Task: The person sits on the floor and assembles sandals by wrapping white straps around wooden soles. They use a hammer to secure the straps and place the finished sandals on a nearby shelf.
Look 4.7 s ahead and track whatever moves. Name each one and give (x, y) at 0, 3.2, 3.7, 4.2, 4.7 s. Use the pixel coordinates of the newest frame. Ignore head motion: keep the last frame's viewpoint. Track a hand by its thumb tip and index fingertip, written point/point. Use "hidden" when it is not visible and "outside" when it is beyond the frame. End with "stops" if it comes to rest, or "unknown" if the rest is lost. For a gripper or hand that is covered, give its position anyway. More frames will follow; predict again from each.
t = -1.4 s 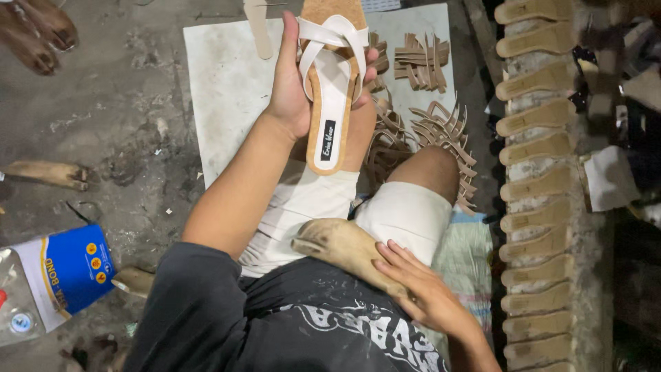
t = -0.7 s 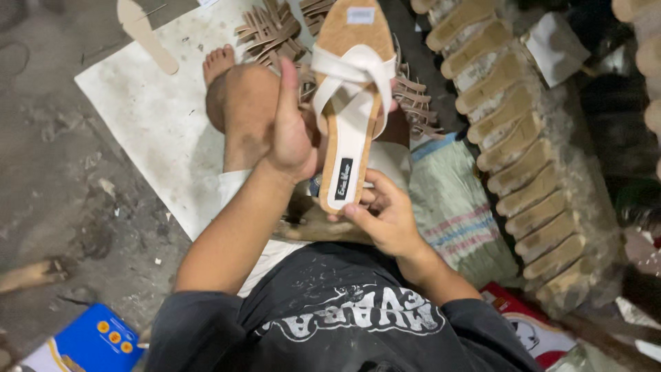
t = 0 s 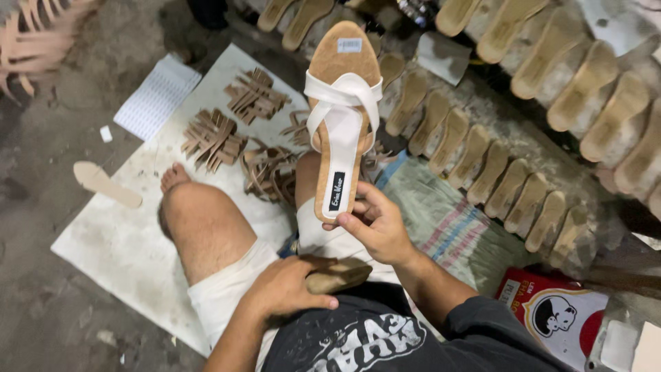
sandal with white crossed straps: (342, 119) outside stops
wooden shoe last: (337, 276) (312, 273) (311, 275) (318, 265) (324, 265)
left hand: (335, 307)/(332, 263) (299, 284)/(308, 261) (297, 287)/(307, 261) (316, 293)/(313, 255) (324, 291)/(312, 255)

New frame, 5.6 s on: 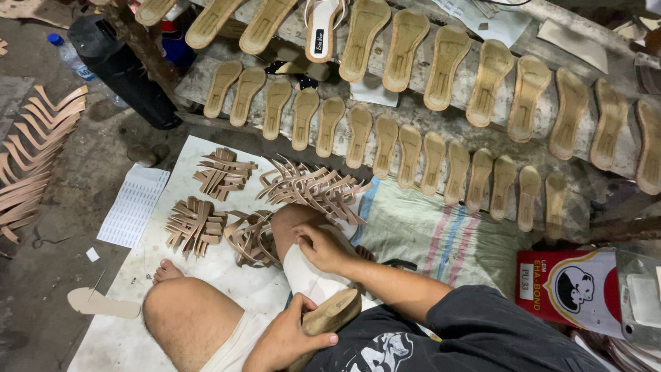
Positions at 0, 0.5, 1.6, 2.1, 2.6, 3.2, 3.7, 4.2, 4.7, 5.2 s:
wooden shoe last: (330, 313) (330, 315) hidden (322, 314) (338, 304) (348, 295) (334, 305) (332, 310) (329, 314) (307, 327)
tan sole with white insole: (555, 207) (555, 207) (555, 207) (555, 207) (555, 207) (555, 207) (555, 207) (555, 207) (555, 207) (532, 165)
left hand: (335, 340)/(313, 309) (334, 342)/(313, 310) (329, 341)/(316, 306) (322, 340)/(313, 309) (326, 334)/(319, 306) (329, 329)/(322, 304) (316, 317)/(315, 317) (348, 326)/(335, 291) (330, 334)/(321, 307) (279, 299)/(279, 304)

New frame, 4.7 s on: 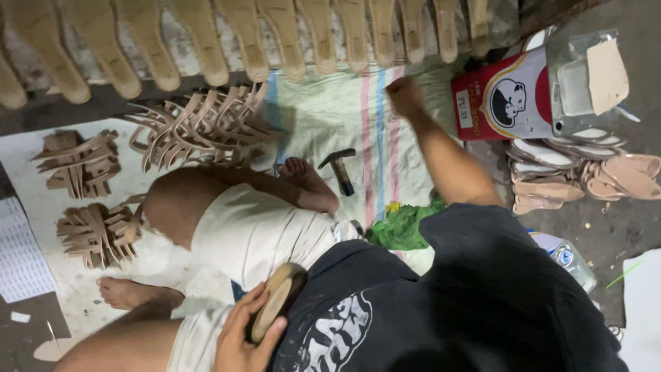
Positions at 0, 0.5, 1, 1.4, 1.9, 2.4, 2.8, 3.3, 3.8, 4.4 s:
wooden shoe last: (277, 300) (267, 292) (259, 275) (269, 300) (259, 312) (287, 295) (265, 267) (197, 275) (189, 262) (242, 287)
tan sole with white insole: (478, 23) (474, 56) (449, 48) (143, 304) (122, 348) (123, 336) (141, 313) (129, 294) (104, 270) (143, 276)
left hand: (282, 325)/(265, 299) (226, 283)/(230, 282) (211, 273)/(219, 268) (185, 300)/(139, 252) (121, 356)/(132, 292) (116, 346)/(151, 273) (122, 320)/(161, 264) (170, 292)/(176, 246) (167, 275)/(186, 226) (209, 294)/(235, 248)
right hand: (383, 86)/(389, 88) (468, 63)/(480, 61) (442, 97)/(456, 92) (262, 272)/(234, 246) (295, 303)/(248, 281) (303, 300)/(270, 298) (277, 253)/(250, 242) (235, 273)/(205, 241) (218, 270)/(187, 246) (189, 233)/(181, 228)

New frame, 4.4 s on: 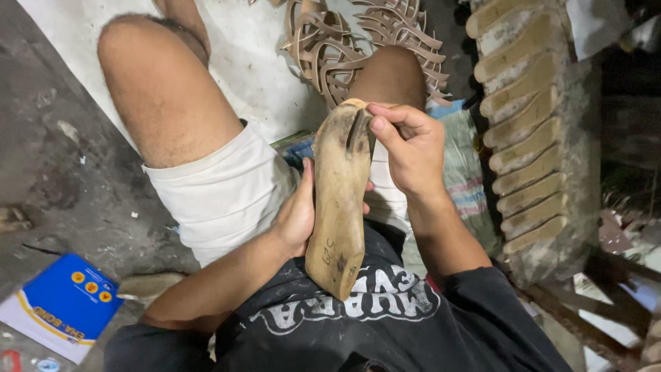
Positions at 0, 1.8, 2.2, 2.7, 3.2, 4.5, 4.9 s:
wooden shoe last: (340, 196) (269, 127) (272, 130) (299, 157) (316, 175) (329, 171) (335, 173)
tan sole with white insole: (351, 104) (272, 76) (272, 69) (286, 83) (301, 100) (312, 85) (326, 84)
long tapered white strap: hidden hidden (288, 65) (287, 61) (291, 81) (418, 71) (360, 136)
tapered strap with tan backing: hidden hidden (307, 75) (288, 94) (281, 47) (268, 88) (268, 88)
left hand: (305, 158)/(362, 168) (281, 104)/(264, 91) (281, 101)/(264, 87) (299, 130)/(273, 88) (311, 155)/(277, 97) (325, 145)/(308, 97) (303, 122)/(317, 96)

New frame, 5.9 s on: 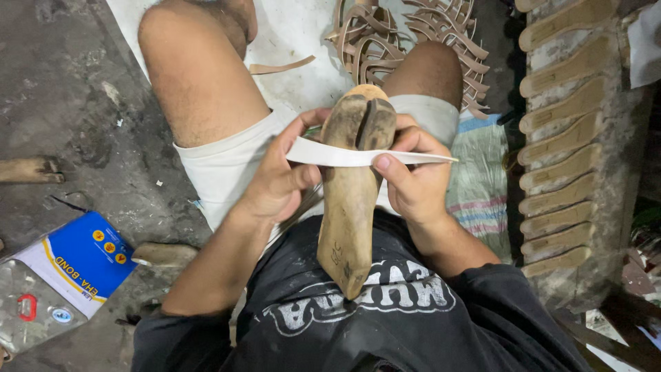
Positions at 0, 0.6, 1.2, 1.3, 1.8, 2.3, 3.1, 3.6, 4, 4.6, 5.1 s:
wooden shoe last: (352, 194) (347, 191) (329, 189) (331, 187) (320, 133) (316, 129) (317, 129) (334, 138) (363, 172) (366, 191) (360, 194)
tan sole with white insole: (366, 92) (356, 93) (322, 103) (325, 102) (320, 63) (317, 64) (318, 65) (340, 64) (386, 87) (391, 100) (379, 104)
long tapered white strap: (362, 158) (350, 155) (331, 153) (333, 153) (324, 108) (321, 107) (321, 108) (339, 112) (378, 140) (378, 160) (369, 166)
V-shaped white strap: hidden hidden hidden hidden hidden hidden hidden (387, 66) (412, 72) (420, 156) (422, 111)
V-shaped strap with tan backing: hidden hidden hidden hidden hidden hidden hidden hidden (412, 45) (376, 69) (360, 76)
left hand: (308, 172)/(332, 116) (333, 155)/(330, 126) (310, 152)/(308, 133) (311, 149)/(310, 131) (306, 104)/(303, 93) (302, 102)/(299, 89) (303, 105)/(300, 91) (322, 104)/(320, 89) (359, 128)/(361, 105) (358, 147)/(365, 122) (348, 154)/(354, 126)
right hand: (380, 159)/(393, 161) (398, 143)/(394, 150) (460, 46)/(441, 56) (443, 13)/(438, 20) (337, 68)/(342, 67) (338, 58)/(339, 65) (393, 38)/(385, 42) (399, 47)/(394, 55) (410, 82)/(417, 60) (402, 164)/(403, 141) (392, 167)/(393, 145)

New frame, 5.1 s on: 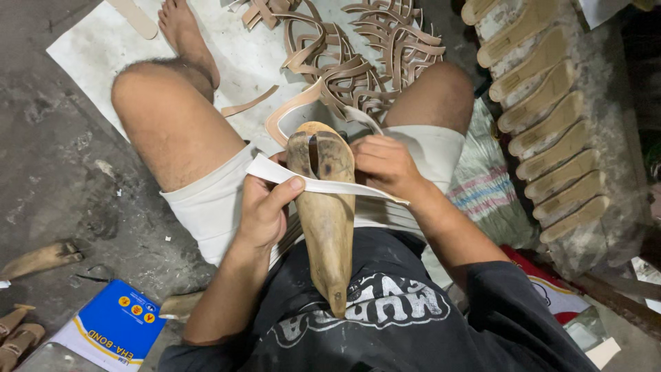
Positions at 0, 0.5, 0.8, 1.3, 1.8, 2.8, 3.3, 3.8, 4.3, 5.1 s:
wooden shoe last: (325, 215) (309, 215) (337, 215) (332, 204) (330, 206) (328, 215) (328, 211) (332, 223) (324, 210) (322, 208)
tan sole with white insole: (314, 127) (281, 128) (334, 121) (326, 108) (321, 112) (328, 114) (324, 110) (318, 113) (312, 116) (307, 113)
long tapered white strap: (325, 186) (302, 183) (340, 180) (338, 166) (334, 170) (331, 177) (329, 169) (327, 171) (324, 174) (327, 185)
V-shaped white strap: (362, 119) (409, 177) (440, 159) (479, 110) (496, 185) (337, 171) (333, 162) (336, 188) (334, 155) (328, 157)
V-shaped strap with tan backing: (281, 112) (245, 93) stops
left hand: (299, 182)/(302, 153) (278, 182)/(277, 156) (312, 175)/(312, 145) (310, 161)/(311, 134) (307, 167)/(311, 139) (314, 170)/(313, 143) (318, 168)/(311, 143) (317, 169)/(310, 147) (309, 172)/(303, 152) (312, 182)/(296, 147)
right hand: (352, 179)/(346, 159) (456, 128)/(452, 124) (472, 116)/(488, 94) (529, 112)/(538, 98) (532, 152)/(522, 150) (347, 162)/(335, 152) (343, 164)/(345, 138) (343, 143)/(315, 115) (340, 155)/(330, 127) (378, 213)/(359, 156)

